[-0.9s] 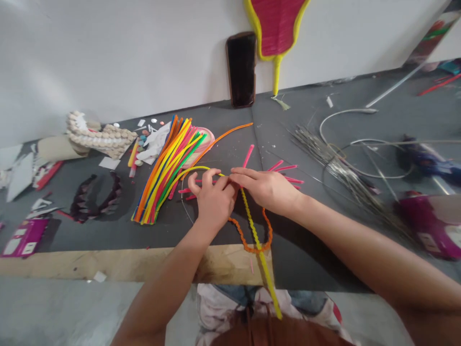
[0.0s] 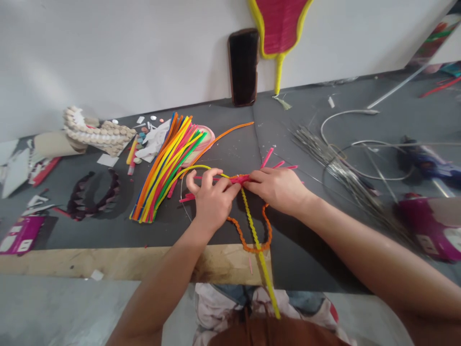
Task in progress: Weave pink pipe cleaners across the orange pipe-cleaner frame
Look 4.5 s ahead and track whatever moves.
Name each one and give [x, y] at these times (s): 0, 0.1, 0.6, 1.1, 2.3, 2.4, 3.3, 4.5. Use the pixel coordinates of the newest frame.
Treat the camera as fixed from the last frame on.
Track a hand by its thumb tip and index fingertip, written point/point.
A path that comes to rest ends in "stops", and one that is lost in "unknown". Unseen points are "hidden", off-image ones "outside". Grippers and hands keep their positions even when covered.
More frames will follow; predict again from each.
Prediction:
left hand: [235, 185]/[243, 187] [236, 186]/[242, 188] [237, 188]/[241, 189] [235, 191]/[242, 189] [232, 193]/[239, 191] [204, 185]/[221, 179] [250, 202]/[249, 185] [244, 208]/[244, 188]
right hand: [254, 186]/[249, 188] [255, 187]/[250, 189] [258, 190]/[250, 188] [258, 190]/[250, 186] [285, 172]/[284, 172] [286, 171]/[285, 172] [300, 178]/[293, 183] [252, 212]/[250, 182]

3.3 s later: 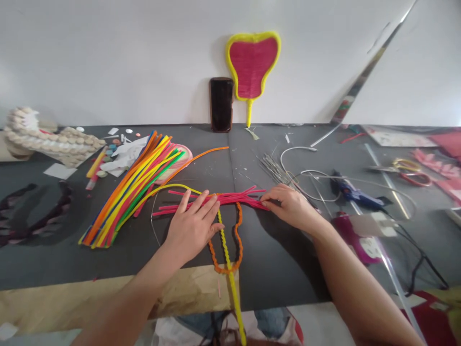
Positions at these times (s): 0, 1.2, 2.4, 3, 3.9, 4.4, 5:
left hand: [222, 222]/[223, 205] [216, 228]/[218, 208] [216, 230]/[217, 207] [215, 229]/[216, 208] [219, 230]/[218, 205] [211, 215]/[211, 213] [212, 218]/[211, 211]
right hand: [266, 200]/[260, 204] [225, 232]/[223, 202] [222, 226]/[221, 202] unknown

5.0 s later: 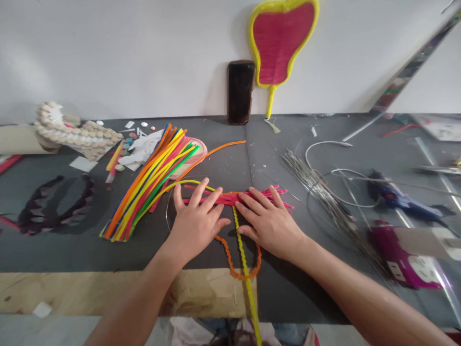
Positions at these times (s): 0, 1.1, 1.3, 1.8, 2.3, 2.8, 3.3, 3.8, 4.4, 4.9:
left hand: [229, 218]/[227, 210] [234, 222]/[236, 204] [234, 223]/[236, 206] [233, 222]/[236, 205] [233, 222]/[236, 205] [230, 222]/[226, 207] [214, 209]/[220, 209] [222, 213]/[218, 209] [226, 212]/[226, 203] [230, 221]/[225, 204]
right hand: [238, 227]/[234, 205] [238, 227]/[234, 204] [239, 227]/[234, 204] [243, 221]/[239, 204] [239, 216]/[236, 201] [236, 211]/[229, 202] [237, 212]/[229, 204] [238, 213]/[231, 205] [236, 213]/[231, 204] [242, 206]/[234, 196]

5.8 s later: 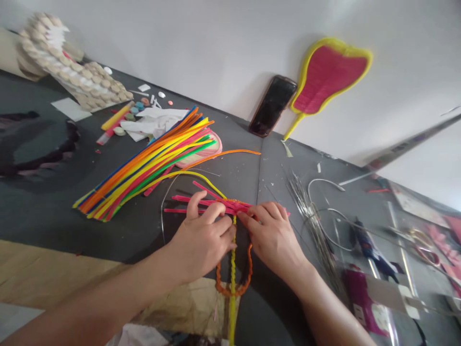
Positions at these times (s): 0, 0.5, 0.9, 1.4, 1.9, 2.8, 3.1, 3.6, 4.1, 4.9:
orange pipe-cleaner frame with yellow stem: [233, 250] [233, 250] [233, 250] [233, 250] [233, 250] [233, 250] [233, 250] [233, 250] [235, 247] [246, 268]
bunch of pink pipe cleaners: [233, 208] [233, 206] [234, 207] [233, 206] [234, 205] [235, 204] [235, 204] [235, 205] [246, 207] [266, 221]
left hand: [235, 238]/[230, 230] [239, 249]/[230, 234] [236, 254]/[230, 233] [239, 257]/[231, 232] [238, 255]/[231, 232] [237, 252]/[233, 231] [240, 257]/[234, 230] [243, 253]/[236, 218] [237, 211]/[241, 207] [264, 234]/[263, 208]
right hand: [248, 222]/[238, 214] [241, 226]/[235, 218] [242, 225]/[234, 218] [242, 223]/[234, 215] [242, 223]/[234, 215] [245, 221]/[238, 211] [245, 222]/[236, 211] [247, 217]/[233, 203] [309, 211]/[299, 197] [338, 215]/[304, 207]

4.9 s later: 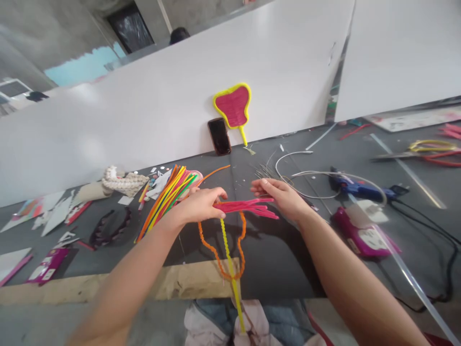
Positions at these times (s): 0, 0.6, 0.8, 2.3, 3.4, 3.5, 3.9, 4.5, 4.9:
orange pipe-cleaner frame with yellow stem: [225, 240] [233, 254] [232, 253] [233, 253] [238, 254] stops
bunch of pink pipe cleaners: [227, 207] [234, 225] stops
left hand: [225, 214]/[226, 200] [237, 230]/[237, 220] [236, 222]/[236, 223] [232, 223]/[230, 223] [224, 225]/[224, 225] [223, 225]/[223, 224] [219, 230]/[216, 227] [219, 225]/[213, 228] [221, 222]/[220, 227]
right hand: [259, 180]/[252, 185] [246, 219]/[248, 225] [244, 220]/[248, 224] [242, 222]/[244, 229] stops

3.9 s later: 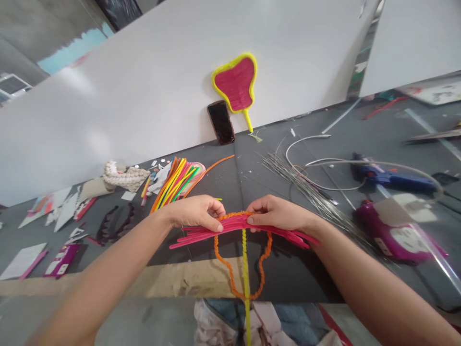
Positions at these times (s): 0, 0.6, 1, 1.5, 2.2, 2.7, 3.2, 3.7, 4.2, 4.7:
left hand: [223, 231]/[220, 226] [223, 226]/[216, 228] [225, 222]/[225, 226] [223, 222]/[217, 226] [218, 232]/[219, 233] [220, 239]/[239, 228] [232, 244]/[235, 222] [230, 232]/[236, 220] [221, 228]/[232, 217] [166, 234]/[182, 208]
right hand: [246, 221]/[249, 228] [244, 223]/[250, 229] [245, 223]/[251, 229] [246, 225]/[251, 232] [243, 225]/[251, 230] [245, 224]/[249, 229] [243, 222]/[242, 225] [242, 222]/[241, 223] [242, 222]/[243, 225] [243, 222]/[245, 225]

